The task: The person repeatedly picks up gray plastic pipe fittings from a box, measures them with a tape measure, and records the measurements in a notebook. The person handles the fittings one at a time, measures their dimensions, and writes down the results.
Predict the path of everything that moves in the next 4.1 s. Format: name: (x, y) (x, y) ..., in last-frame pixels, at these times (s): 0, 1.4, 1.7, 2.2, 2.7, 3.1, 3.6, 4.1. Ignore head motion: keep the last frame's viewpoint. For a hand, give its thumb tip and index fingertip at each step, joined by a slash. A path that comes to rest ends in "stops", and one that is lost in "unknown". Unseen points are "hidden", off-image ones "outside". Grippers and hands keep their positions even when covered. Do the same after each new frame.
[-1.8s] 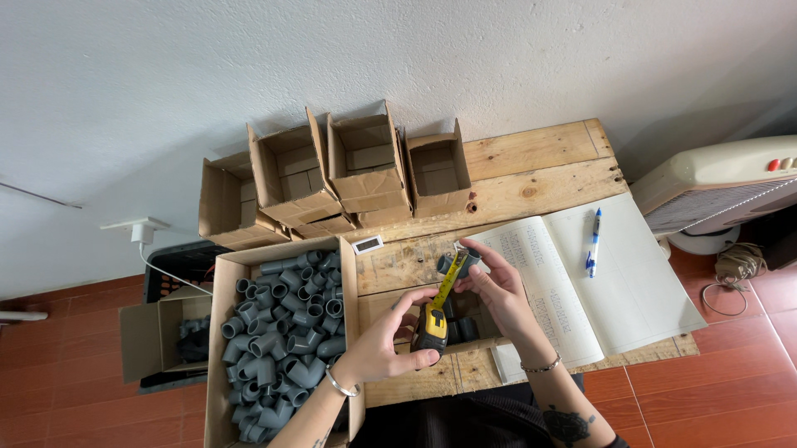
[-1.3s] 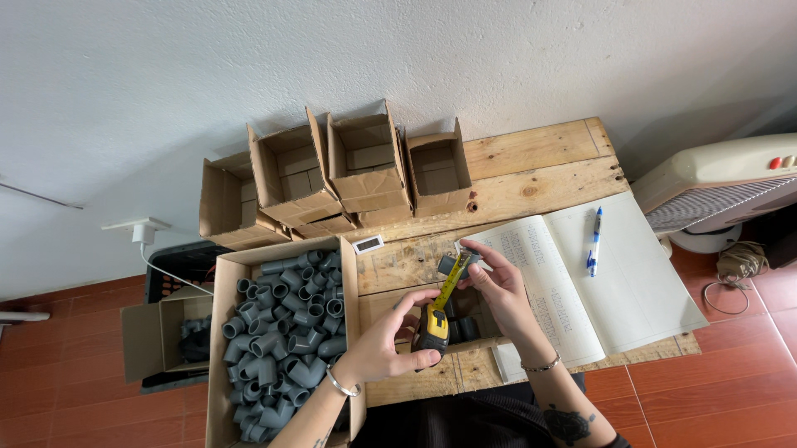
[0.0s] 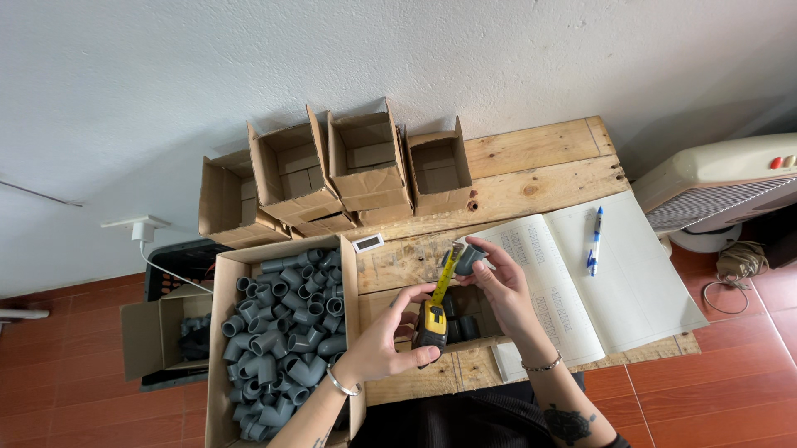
right hand: (476, 264)/(468, 240) (463, 273)/(475, 260) (463, 273)/(475, 260) (476, 263)/(470, 247) (490, 253)/(465, 248) stops

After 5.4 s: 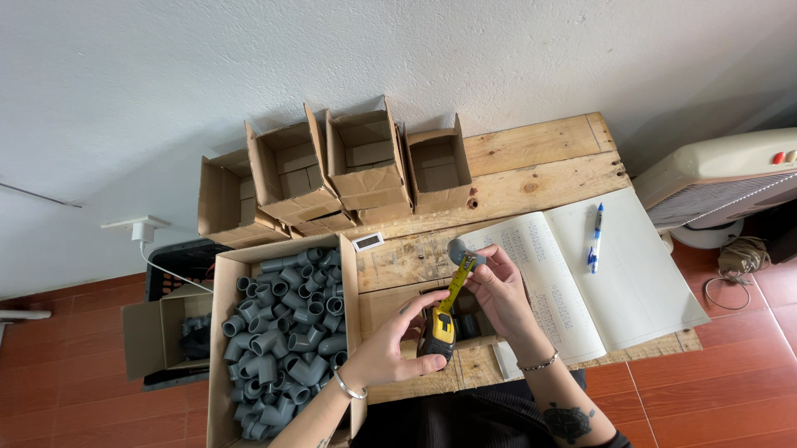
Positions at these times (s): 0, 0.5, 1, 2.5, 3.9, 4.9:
yellow and black tape measure: (440, 332) (439, 332) (439, 332) (389, 304) stops
gray plastic elbow fitting: (463, 254) (463, 254) (462, 253) (471, 294) (462, 305) (462, 305)
blue and white pen: (596, 238) (596, 238) (596, 238) (596, 238) (610, 225) (640, 213)
left hand: (445, 360)/(450, 296) (445, 359)/(450, 296) (444, 360)/(449, 294) (449, 328)/(439, 293) (447, 337)/(436, 291) (448, 337)/(439, 288)
right hand: (478, 267)/(477, 264) (477, 266)/(478, 264) (477, 266)/(477, 265) (473, 302)/(493, 312) (625, 222)/(606, 208) (611, 204)/(611, 210)

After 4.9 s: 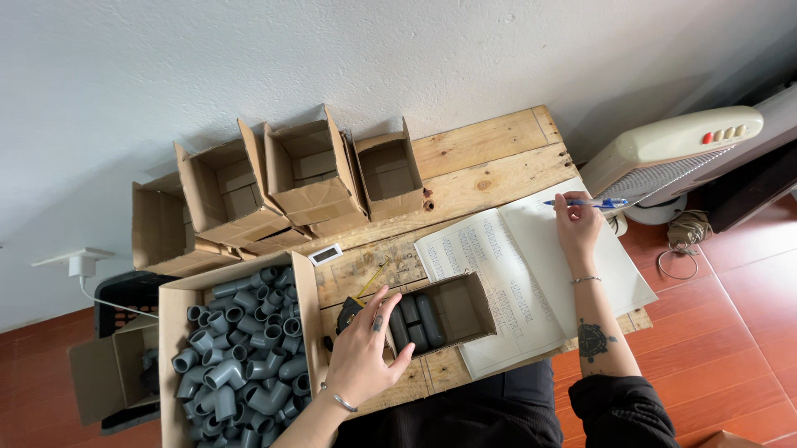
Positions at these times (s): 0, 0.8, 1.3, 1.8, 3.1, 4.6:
yellow and black tape measure: (349, 314) (349, 314) (349, 314) (349, 314) (349, 314) (381, 341)
gray plastic elbow fitting: hidden hidden hidden hidden (354, 319) (422, 262)
blue and white pen: (585, 203) (587, 209) (554, 236) (560, 238) stops
left hand: (411, 345)/(398, 296) (410, 345)/(397, 296) (410, 346)/(396, 297) (401, 340)/(392, 298) (359, 325)/(346, 310) (392, 367)/(392, 311)
right hand: (561, 194)/(561, 199) (563, 196)/(563, 198) (571, 224)/(554, 212) (581, 230)/(562, 215) (375, 329)/(360, 297) (418, 274)/(425, 248)

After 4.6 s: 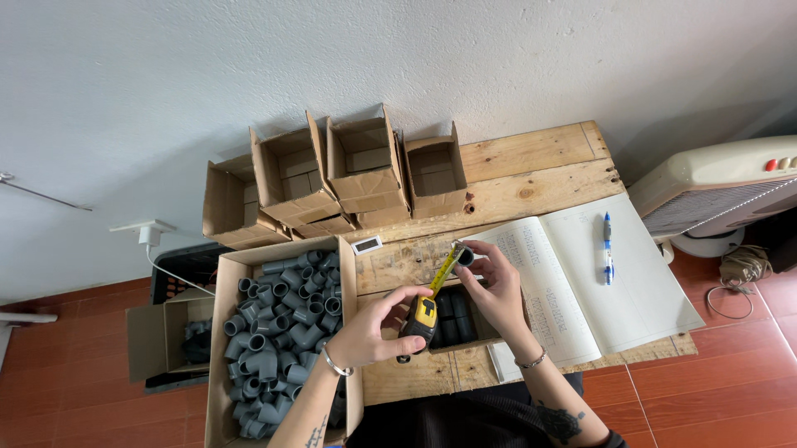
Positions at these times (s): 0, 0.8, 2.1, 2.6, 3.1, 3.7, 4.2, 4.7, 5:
right hand: (457, 267)/(466, 244) (457, 268)/(461, 246) (465, 261)/(464, 257) (465, 261)/(465, 259) (465, 261)/(465, 260) (468, 261)/(466, 253) (482, 254)/(475, 258) stops

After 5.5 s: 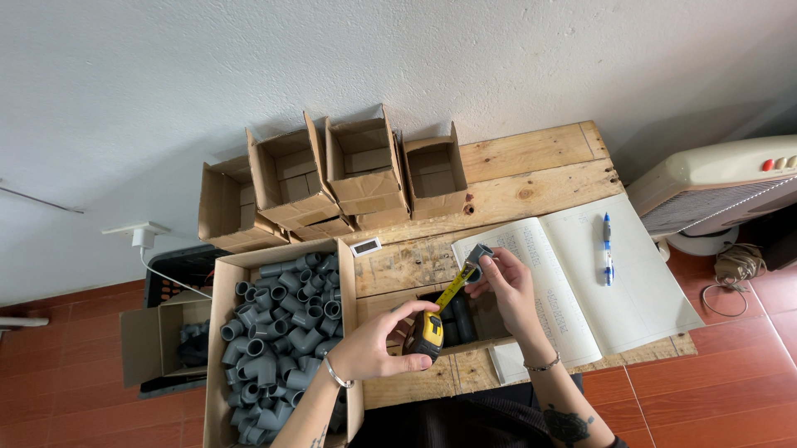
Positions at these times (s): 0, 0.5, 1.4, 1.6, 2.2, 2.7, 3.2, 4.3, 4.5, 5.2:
gray plastic elbow fitting: (477, 259) (477, 259) (458, 265) (458, 265) (457, 265) (457, 266) (465, 260) stops
left hand: (432, 363)/(441, 313) (431, 362)/(440, 311) (440, 357)/(445, 307) (439, 355)/(444, 307) (439, 355)/(444, 308) (439, 355)/(444, 308) (440, 354)/(442, 296) stops
right hand: (483, 259)/(475, 263) (484, 258)/(486, 269) (473, 267)/(464, 246) (473, 268)/(465, 245) (474, 269)/(466, 247) (474, 270)/(466, 247) (472, 272)/(467, 247) (463, 276)/(474, 261) stops

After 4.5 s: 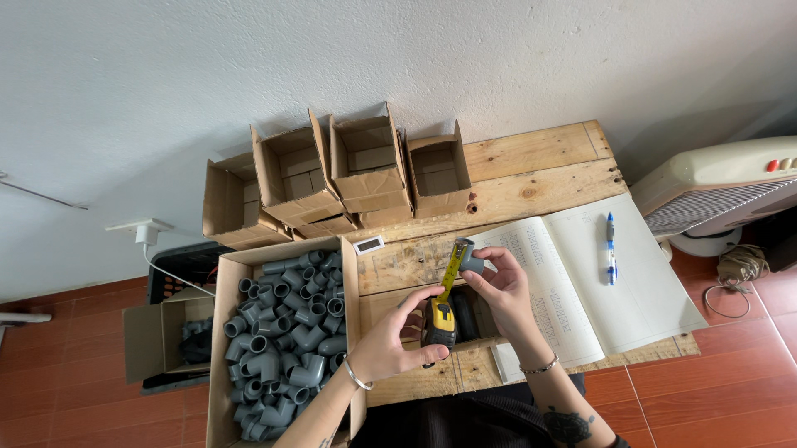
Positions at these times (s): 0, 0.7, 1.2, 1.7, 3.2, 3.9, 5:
right hand: (466, 274)/(477, 259) (466, 274)/(477, 259) (479, 267)/(473, 253) (494, 257)/(471, 245) (495, 258)/(473, 246) (478, 270)/(474, 248) (475, 272)/(473, 248)

